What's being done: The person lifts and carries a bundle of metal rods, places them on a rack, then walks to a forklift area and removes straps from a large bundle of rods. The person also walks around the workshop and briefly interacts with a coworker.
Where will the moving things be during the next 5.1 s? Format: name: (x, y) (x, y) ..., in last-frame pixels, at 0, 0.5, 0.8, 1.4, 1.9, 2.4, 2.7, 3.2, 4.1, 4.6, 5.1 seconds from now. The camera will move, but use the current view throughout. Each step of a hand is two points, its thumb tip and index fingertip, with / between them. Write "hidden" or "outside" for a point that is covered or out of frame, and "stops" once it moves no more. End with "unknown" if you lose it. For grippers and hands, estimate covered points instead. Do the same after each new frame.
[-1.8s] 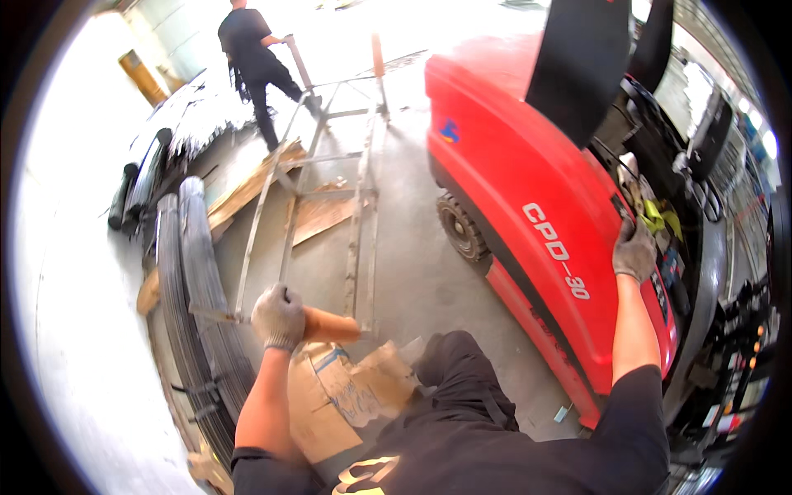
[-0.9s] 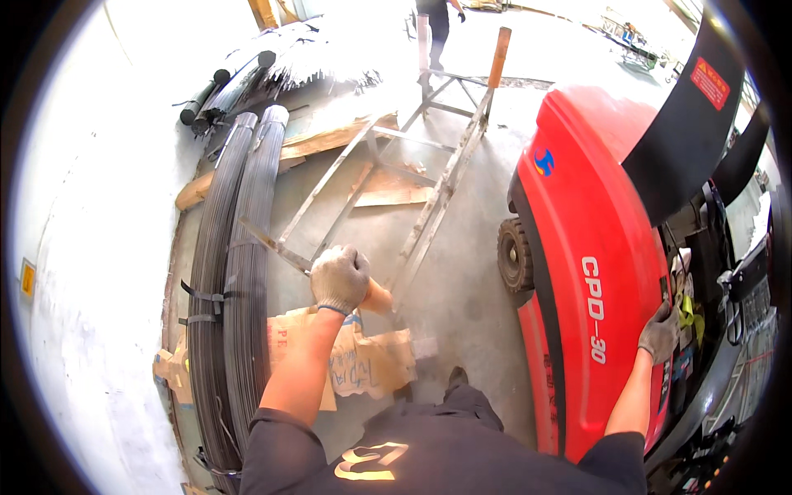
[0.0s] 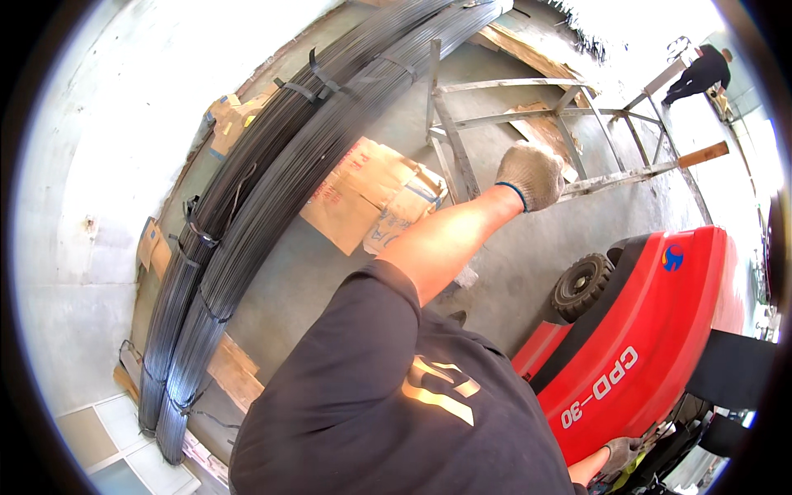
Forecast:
metal rack with cardboard-sleeved posts: (551, 134) (541, 133) (528, 130) stops
bunch of gray steel straps: (328, 80) (328, 80) (328, 80) (328, 80) (328, 80) (328, 80) (328, 80) (334, 78) (319, 78) (304, 64) (307, 85)
left hand: (555, 176)/(547, 175) (558, 171)/(548, 168) (517, 187)/(521, 173) (293, 325)/(295, 323) (279, 309)/(282, 309) (220, 282)/(224, 283) (237, 256)/(240, 257) (225, 269)/(227, 270) (232, 259)/(234, 262) (226, 237)/(229, 239) (236, 229)/(239, 231)
right hand: (644, 440)/(637, 447) (635, 400)/(640, 407) (512, 338)/(517, 327) (455, 299)/(462, 297) (369, 223)/(381, 218) (364, 115)/(373, 110) (376, 94)/(396, 85) (389, 81)/(394, 87) (363, 94)/(368, 101) (342, 60)/(340, 65) (301, 115)/(299, 118)

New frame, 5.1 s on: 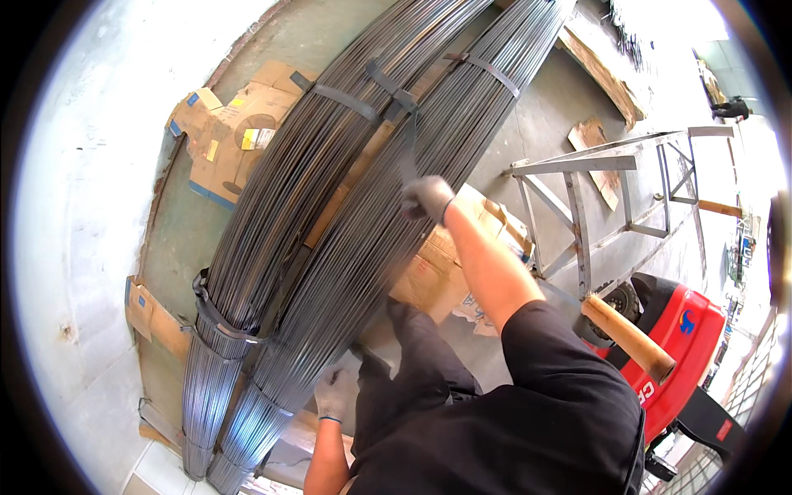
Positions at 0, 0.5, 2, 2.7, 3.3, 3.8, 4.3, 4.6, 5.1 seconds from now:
bunch of gray steel straps: (411, 130) (393, 131) (272, 445) (291, 435) (264, 428) (288, 411) (288, 439) (287, 444) (282, 465)
short curved steel strap: (343, 98) (343, 98) (343, 98) (276, 222) (292, 320) (319, 414) hidden hidden hidden
long bent steel strap: hidden hidden (263, 345) (263, 345) (263, 345) (263, 345) (274, 328) (251, 350) (252, 426)
left hand: (344, 373)/(344, 369) (344, 383)/(344, 381) (293, 450)/(291, 442) (323, 438)/(326, 436) (295, 434)/(304, 432) (341, 432)/(348, 434) (329, 441)/(334, 438) (325, 441)/(329, 432) (293, 465)/(291, 455)
right hand: (409, 191)/(405, 196) (379, 200)/(379, 202) (317, 383)/(320, 374) (286, 273)/(294, 258) (304, 354)/(299, 355) (292, 391)/(292, 389) (278, 349)/(278, 340) (269, 358)/(268, 354) (294, 440)/(292, 440)

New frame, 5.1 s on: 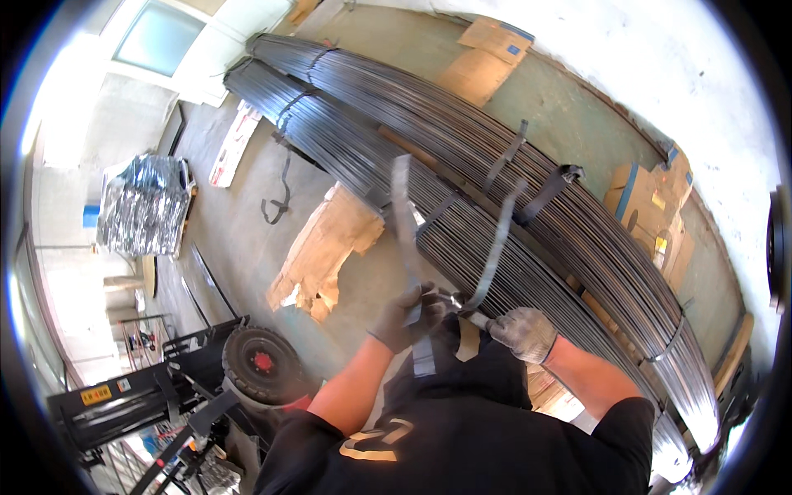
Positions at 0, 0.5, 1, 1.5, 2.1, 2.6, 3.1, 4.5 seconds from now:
bunch of gray steel straps: (410, 266) (344, 306) (277, 311) (300, 299) (278, 296) (244, 297) (220, 299) (231, 242)
long bent steel strap: (495, 254) (352, 241) (294, 257) (278, 246) (235, 257) (206, 277) (189, 297) (223, 250)
left hand: (417, 290)/(432, 287) (350, 318)/(366, 315) (286, 326)/(297, 318) (304, 321)/(317, 312) (284, 314)/(296, 300) (253, 300)/(256, 292) (226, 300)/(227, 292) (230, 242)/(236, 239)
right hand: (500, 331)/(498, 327) (417, 307)/(415, 302) (347, 304)/(346, 301) (349, 283)/(346, 280) (312, 268)/(306, 266) (260, 250)/(249, 253) (255, 194)/(257, 188) (305, 141)/(308, 139)

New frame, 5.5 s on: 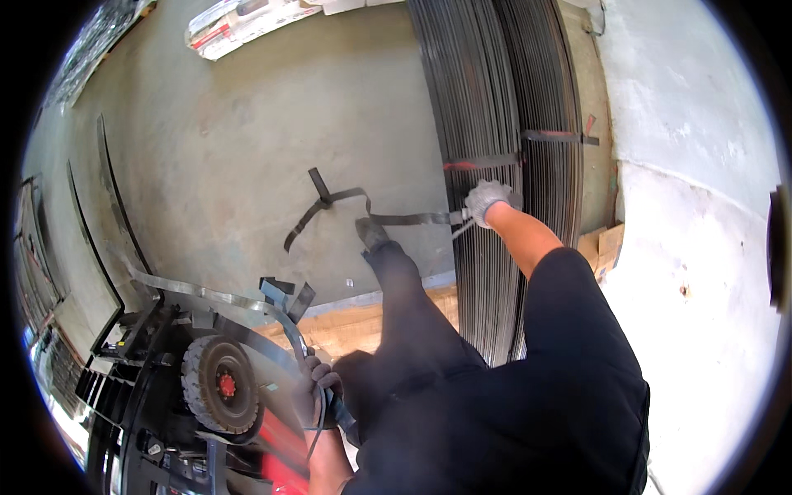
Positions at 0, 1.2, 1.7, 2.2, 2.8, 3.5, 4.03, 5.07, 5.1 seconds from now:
bunch of gray steel straps: (282, 340) (245, 288) (270, 229) (279, 195) (409, 306) (282, 237) (214, 237) (96, 56) (89, 59)
long bent steel strap: (217, 295) (184, 189) (266, 107) (340, 47) (694, 45) (320, 84) (195, 43) hidden hidden
dark steel strap: (465, 226) (449, 276) (456, 385) (493, 454) (409, 349) hidden hidden hidden hidden
crooked steel strap with crosspiece: (369, 213) (369, 213) (369, 213) (369, 213) (369, 213) (369, 213) (392, 218) (119, 90) (113, 92)
left hand: (303, 368)/(306, 350) (261, 329)/(270, 307) (271, 271)/(286, 263) (273, 240)/(297, 234) (368, 362)/(399, 332) (271, 260)/(290, 262) (224, 276)/(239, 270) (182, 131)/(201, 90) (182, 124)/(197, 83)
right hand: (480, 209)/(479, 205) (486, 280)/(489, 276) (499, 428)/(500, 425) (468, 491)/(474, 471) (376, 375)/(436, 341) (410, 248)/(419, 244) (477, 217)/(462, 211) (57, 226)/(43, 206) (58, 213)/(44, 190)

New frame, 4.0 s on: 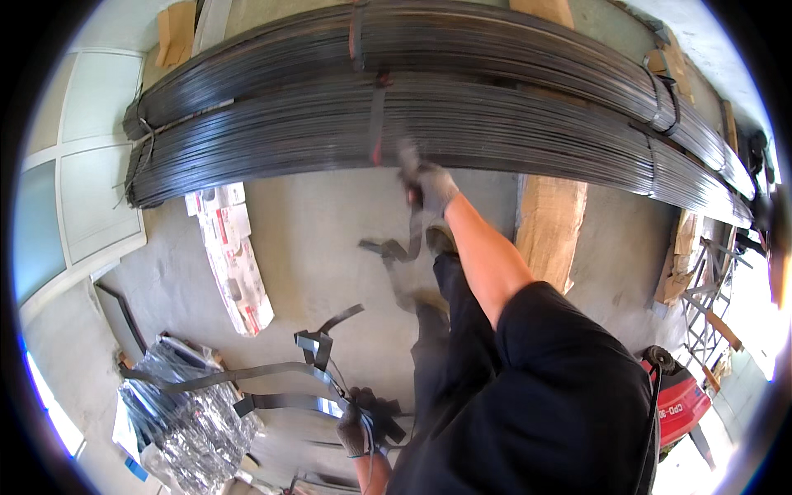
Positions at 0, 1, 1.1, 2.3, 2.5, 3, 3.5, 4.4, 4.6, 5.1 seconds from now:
bunch of gray steel straps: (322, 394) (212, 416) (213, 419) (202, 393) (230, 396) (219, 384) (211, 375) (199, 363) (183, 354) (190, 359)
long bent steel strap: (223, 376) (167, 392) (173, 395) (181, 422) (205, 422) (196, 425) (190, 412) (178, 397) (164, 394) (168, 399)
crooked steel strap with crosspiece: (412, 229) (217, 453) (216, 454) hidden hidden hidden hidden hidden hidden hidden
hooked dark steel strap: hidden hidden hidden (146, 145) (146, 145) (146, 145) (124, 148) (126, 128) (125, 152) (118, 171)
left hand: (344, 400)/(354, 388) (257, 391)/(243, 378) (256, 389)/(240, 379) (198, 380)/(195, 373) (229, 386)/(230, 380) (219, 360)/(225, 358) (211, 348)/(217, 346) (199, 345)/(202, 342) (182, 344)/(184, 340) (190, 346)/(191, 344)
right hand: (398, 175)/(394, 186) (248, 452)/(238, 453) (246, 450)/(235, 450) (139, 253)/(141, 242) (140, 220)/(142, 210) (135, 206)/(124, 196) (99, 197)/(101, 196) (69, 141)/(76, 148) (90, 166)/(96, 171) (105, 232)/(109, 231)

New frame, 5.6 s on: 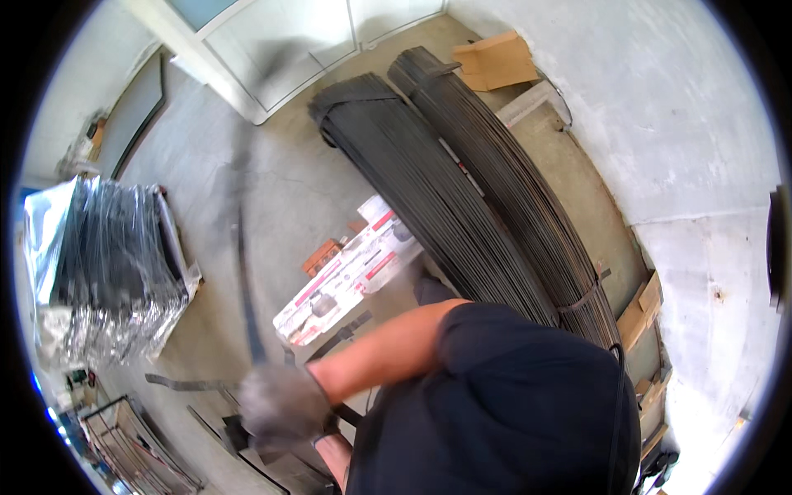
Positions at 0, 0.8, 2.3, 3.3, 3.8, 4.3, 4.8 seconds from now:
bunch of gray steel straps: (266, 427) (377, 488) outside outside outside outside outside
long bent steel strap: (192, 385) outside outside outside outside outside outside
hooked dark steel strap: (243, 272) (287, 465) (204, 490) (176, 465) outside outside outside
left hand: (295, 388)/(303, 381) (363, 478)/(360, 475) outside outside outside outside outside
right hand: (268, 369)/(274, 364) (224, 470)/(242, 462) outside (158, 476)/(162, 475) outside outside outside

